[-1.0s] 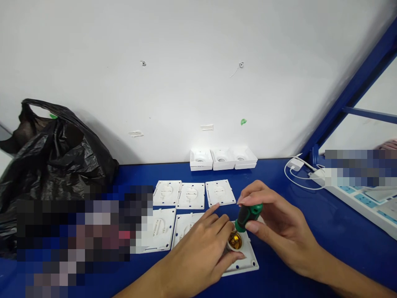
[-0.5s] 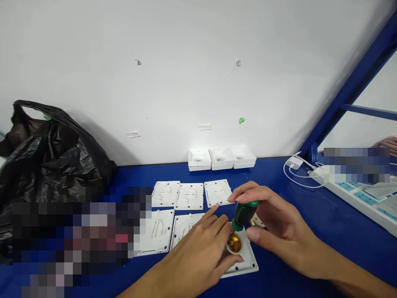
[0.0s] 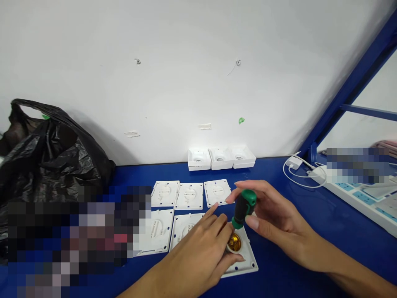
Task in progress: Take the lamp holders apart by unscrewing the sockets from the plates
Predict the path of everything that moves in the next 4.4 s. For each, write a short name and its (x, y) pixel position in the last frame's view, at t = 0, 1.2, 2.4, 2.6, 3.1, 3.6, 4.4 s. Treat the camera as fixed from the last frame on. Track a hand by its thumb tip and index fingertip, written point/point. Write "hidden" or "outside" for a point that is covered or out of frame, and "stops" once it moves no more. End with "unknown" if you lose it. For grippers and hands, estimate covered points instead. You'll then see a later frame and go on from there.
green and black screwdriver: (242, 211) (253, 217) (244, 213) (246, 214) (246, 211) (247, 215) (252, 200)
ceramic lamp socket with brass contacts: (234, 243) (234, 242) (234, 242) (234, 242) (234, 242) (233, 241) (230, 232)
left hand: (243, 260)/(238, 240) (243, 259)/(239, 238) (244, 257)/(240, 237) (244, 258)/(239, 238) (242, 256)/(239, 239) (242, 253)/(238, 239) (240, 243)/(234, 234)
right hand: (244, 223)/(235, 194) (242, 223)/(240, 198) (251, 217)/(238, 201) (251, 215)/(237, 202) (256, 213)/(241, 198) (260, 217)/(244, 202) (270, 186)/(263, 180)

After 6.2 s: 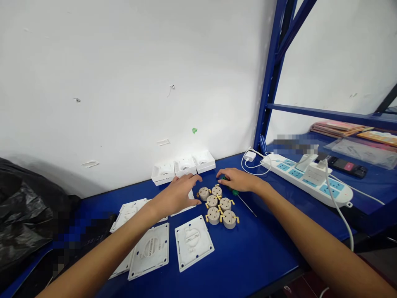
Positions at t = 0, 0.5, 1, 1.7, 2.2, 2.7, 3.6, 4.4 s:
white square plastic plate: (194, 243) (194, 243) (194, 243) (194, 243) (194, 243) (189, 233) (186, 232) (181, 233)
left hand: (199, 200)/(203, 184) (207, 194)/(202, 192) (206, 199)/(204, 188) (202, 194)/(203, 191) (198, 198)/(203, 186) (196, 234)/(199, 215) (189, 232)/(193, 215) (175, 222)/(186, 215)
right hand: (218, 181)/(216, 180) (218, 181)/(216, 180) (218, 181)/(216, 180) (218, 181)/(215, 180) (218, 181)/(215, 179) (216, 178)/(217, 181) (213, 177)/(217, 182) (216, 171)/(219, 177)

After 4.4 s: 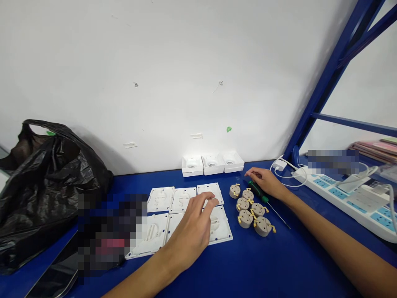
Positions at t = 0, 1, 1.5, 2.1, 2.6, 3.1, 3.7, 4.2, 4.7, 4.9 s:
ceramic lamp socket with brass contacts: (262, 226) (262, 226) (263, 223) (219, 211) (214, 222) (217, 226) (220, 231) (217, 233) (217, 232) (216, 230)
white square plastic plate: (217, 225) (217, 225) (217, 225) (217, 225) (217, 225) (220, 232) (222, 237) (223, 243) (224, 240) (223, 238)
left hand: (210, 214)/(222, 210) (264, 250)/(278, 237) (275, 250)/(281, 239) (222, 218)/(221, 207) (217, 249)/(219, 215) (229, 252)/(228, 220) (233, 281)/(234, 226) (227, 256)/(229, 232) (220, 247)/(230, 226) (218, 244)/(229, 224)
right hand: (245, 173)/(246, 179) (240, 175)/(239, 169) unknown

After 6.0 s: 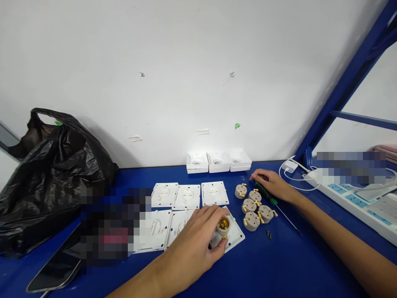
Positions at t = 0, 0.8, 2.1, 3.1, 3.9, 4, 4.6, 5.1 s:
green and black screwdriver: (273, 201) (273, 201) (273, 201) (273, 201) (273, 201) (274, 201) (277, 178) (260, 202)
right hand: (251, 175)/(251, 182) (250, 175)/(251, 182) (250, 175)/(251, 182) (250, 175)/(251, 182) (251, 182)/(250, 181) (252, 185)/(251, 183) (273, 157)/(266, 156) (249, 187)/(243, 181)

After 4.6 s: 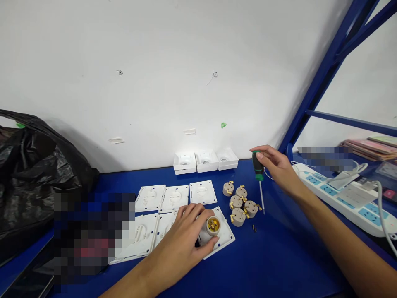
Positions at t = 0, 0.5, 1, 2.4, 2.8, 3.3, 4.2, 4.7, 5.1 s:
green and black screwdriver: (259, 175) (244, 198) (245, 196) (236, 196) (235, 199) (234, 200) (233, 208) (245, 186) (243, 186)
ceramic lamp socket with brass contacts: (212, 227) (212, 226) (211, 226) (216, 235) stops
left hand: (215, 236)/(217, 222) (215, 236)/(217, 222) (214, 236)/(218, 220) (221, 245)/(218, 233) (222, 246)/(216, 233) (223, 247)/(218, 233) (223, 247)/(218, 233) (215, 231)/(222, 225) (214, 228)/(221, 233)
right hand: (255, 154)/(249, 154) (234, 184)/(228, 179) (236, 182)/(231, 177) (243, 178)/(243, 169) (240, 184)/(240, 173) (239, 189)/(240, 176) (236, 202)/(239, 185) (255, 167)/(254, 162) (252, 167)/(251, 163)

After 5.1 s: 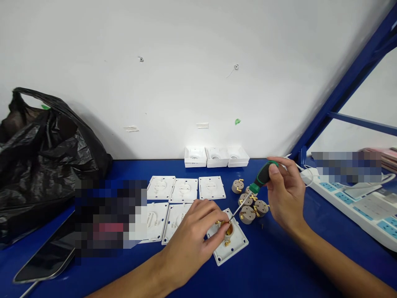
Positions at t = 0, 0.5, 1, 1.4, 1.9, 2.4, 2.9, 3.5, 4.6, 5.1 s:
green and black screwdriver: (257, 185) (257, 186) (256, 187) (256, 187) (256, 189) (257, 195) (255, 200) (249, 204) (243, 214) (238, 205)
left hand: (226, 222)/(232, 228) (221, 222)/(225, 232) (219, 223)/(224, 231) (218, 223)/(223, 230) (214, 221)/(219, 226) (215, 222)/(219, 225) (227, 246)/(231, 222) (225, 241)/(231, 226) (227, 239)/(233, 230) (228, 240)/(232, 233)
right hand: (269, 165)/(267, 162) (269, 167)/(267, 162) (266, 169)/(265, 164) (266, 170)/(266, 166) (266, 174)/(270, 167) (272, 183)/(279, 173) (264, 189)/(272, 177) (254, 198)/(262, 184) (241, 219)/(244, 197) (237, 214)/(236, 185)

